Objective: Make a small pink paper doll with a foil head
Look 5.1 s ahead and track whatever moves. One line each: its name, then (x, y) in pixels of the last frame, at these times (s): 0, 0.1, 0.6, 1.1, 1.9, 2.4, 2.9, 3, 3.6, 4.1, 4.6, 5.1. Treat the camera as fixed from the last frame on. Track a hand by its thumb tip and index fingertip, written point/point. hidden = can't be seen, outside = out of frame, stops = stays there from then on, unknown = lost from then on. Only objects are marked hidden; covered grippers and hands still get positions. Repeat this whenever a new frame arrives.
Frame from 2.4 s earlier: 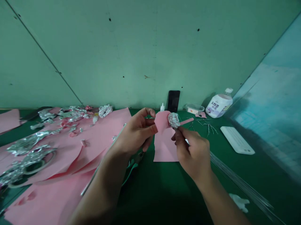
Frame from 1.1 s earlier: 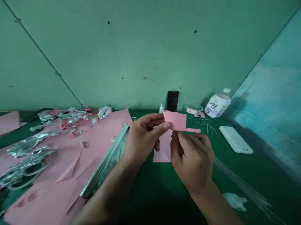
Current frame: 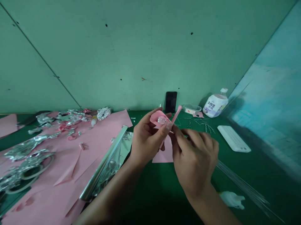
pink paper doll with foil head: (169, 129) (171, 130) (169, 130) (170, 130) (163, 135) (169, 149) (174, 149) (173, 149) (174, 145) (170, 142) (171, 142) (171, 140)
small pink paper strip: (159, 117) (162, 117) (164, 116) (165, 116) (156, 118) (168, 130) (171, 132) (170, 132) (174, 128) (172, 129) (173, 126) (174, 124)
left hand: (173, 123)/(162, 109) (173, 125)/(163, 107) (168, 127)/(171, 117) (168, 123)/(170, 121) (159, 124)/(164, 118) (168, 139)/(175, 130) (175, 142)/(174, 134) (175, 141)/(173, 136) (174, 134)/(175, 136) (172, 136)/(172, 134) (171, 135)/(170, 132) (174, 130)/(171, 130)
right hand: (174, 134)/(173, 126) (174, 133)/(173, 125) (174, 135)/(172, 128) (172, 135)/(172, 129) (163, 140)/(161, 133) (179, 134)/(178, 124) (176, 134)/(175, 128) (176, 134)/(174, 130) (177, 130)/(176, 133) (176, 133)/(172, 132) (175, 132)/(173, 130) (175, 130)/(175, 129)

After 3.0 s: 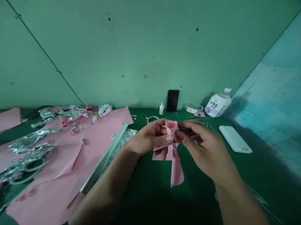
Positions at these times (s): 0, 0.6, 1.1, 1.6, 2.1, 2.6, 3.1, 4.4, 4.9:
pink paper doll with foil head: (174, 147) (176, 142) (172, 140) (172, 140) (172, 138) (170, 135) (172, 136) (172, 128) (172, 130)
small pink paper strip: (172, 130) (175, 126) (174, 126) (175, 124) (176, 122) (176, 121) (179, 121) (184, 125) (182, 127)
left hand: (176, 138)/(175, 133) (176, 132)/(176, 133) (174, 134)/(174, 132) (173, 132)/(172, 130) (175, 127)/(172, 127) (175, 124)/(174, 126) (176, 126)/(179, 124) (173, 127)/(178, 126) (176, 131)/(178, 127)

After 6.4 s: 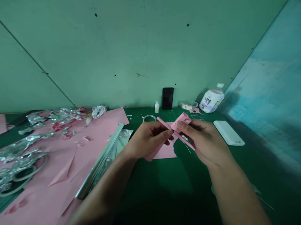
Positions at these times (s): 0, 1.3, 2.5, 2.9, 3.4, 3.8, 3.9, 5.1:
pink paper doll with foil head: (171, 133) (170, 131) (162, 131) (167, 132) (168, 135) (168, 137) (169, 140) (165, 137)
small pink paper strip: (181, 122) (180, 121) (168, 116) (167, 118) (175, 124) (175, 125) (175, 126) (170, 122)
left hand: (175, 132)/(176, 136) (174, 134)/(174, 134) (166, 119)/(166, 123) (169, 123)/(167, 124) (174, 132)/(172, 130) (173, 134)/(176, 129) (172, 134)/(174, 130) (169, 128)/(173, 124)
right hand: (177, 123)/(175, 125) (171, 125)/(171, 127) (196, 117)/(192, 114) (188, 118)/(187, 110) (173, 125)/(171, 125) (172, 128)/(170, 128) (171, 130)/(170, 128) (171, 128)/(168, 124)

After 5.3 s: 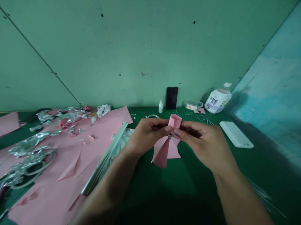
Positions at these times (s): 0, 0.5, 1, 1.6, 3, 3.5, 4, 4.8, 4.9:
pink paper doll with foil head: (169, 137) (170, 135) (172, 135) (168, 138) (172, 139) (168, 140) (169, 140) (176, 133) (176, 134)
small pink paper strip: (174, 122) (175, 121) (176, 122) (174, 127) (175, 125) (173, 126) (173, 125) (183, 118) (184, 119)
left hand: (174, 128)/(178, 125) (175, 125)/(175, 122) (177, 126)/(178, 124) (174, 134)/(177, 130) (175, 129)/(177, 130) (173, 128)/(174, 130) (176, 130)/(177, 129) (179, 133)/(173, 121) (179, 133)/(172, 120)
right hand: (174, 131)/(171, 127) (175, 128)/(175, 125) (177, 128)/(175, 126) (176, 132)/(173, 129) (173, 133)/(173, 130) (175, 128)/(171, 129) (175, 127)/(170, 124) (181, 121)/(178, 122) (180, 122)/(177, 123)

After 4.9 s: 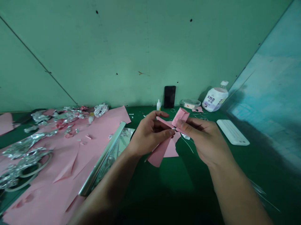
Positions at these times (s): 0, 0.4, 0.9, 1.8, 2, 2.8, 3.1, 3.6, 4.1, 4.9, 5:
pink paper doll with foil head: (173, 133) (174, 134) (175, 130) (173, 138) (173, 140) (169, 138) (169, 139) (169, 140) (168, 145) (170, 142) (172, 144)
small pink paper strip: (181, 117) (182, 120) (184, 126) (180, 126) (180, 128) (174, 126) (173, 126) (176, 129) (175, 134) (175, 128) (176, 130)
left hand: (176, 131)/(169, 119) (178, 134)/(171, 121) (180, 135)/(177, 128) (181, 135)/(180, 134) (181, 134)/(183, 133) (177, 127)/(177, 122) (176, 127)/(175, 121) (178, 133)/(179, 131) (180, 137)/(179, 137) (177, 128)/(174, 127) (179, 132)/(176, 131)
right hand: (177, 121)/(174, 122) (178, 123)/(177, 122) (179, 129)/(175, 125) (179, 130)/(177, 123) (178, 129)/(176, 124) (180, 126)/(177, 122) (179, 128)/(175, 125) (176, 127)/(175, 125) (176, 129)/(174, 133) (178, 125)/(178, 114) (179, 128)/(179, 117)

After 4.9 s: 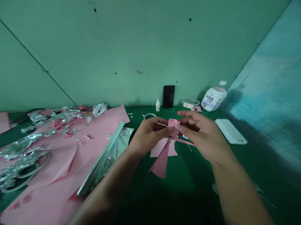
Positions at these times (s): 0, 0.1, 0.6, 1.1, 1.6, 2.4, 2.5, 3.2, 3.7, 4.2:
pink paper doll with foil head: (169, 141) (172, 143) (168, 176) (165, 177) (164, 177) (163, 177) (163, 177) (164, 177) (162, 177) (161, 179)
small pink paper strip: (174, 128) (175, 129) (169, 163) (168, 163) stops
left hand: (176, 128)/(173, 126) (178, 131)/(175, 130) (167, 168)/(168, 164) (165, 168)/(168, 161) (165, 169)/(168, 163) (166, 170)/(165, 166) (166, 170)/(165, 166) (167, 167)/(167, 166) (168, 170)/(167, 169) (168, 171)/(168, 170)
right hand: (177, 124)/(177, 113) (178, 127)/(178, 116) (171, 166)/(168, 153) (168, 170)/(165, 151) (166, 169)/(166, 157) (166, 169)/(168, 155) (166, 167)/(168, 155) (166, 162)/(169, 151) (165, 168)/(168, 154) (166, 169)/(170, 157)

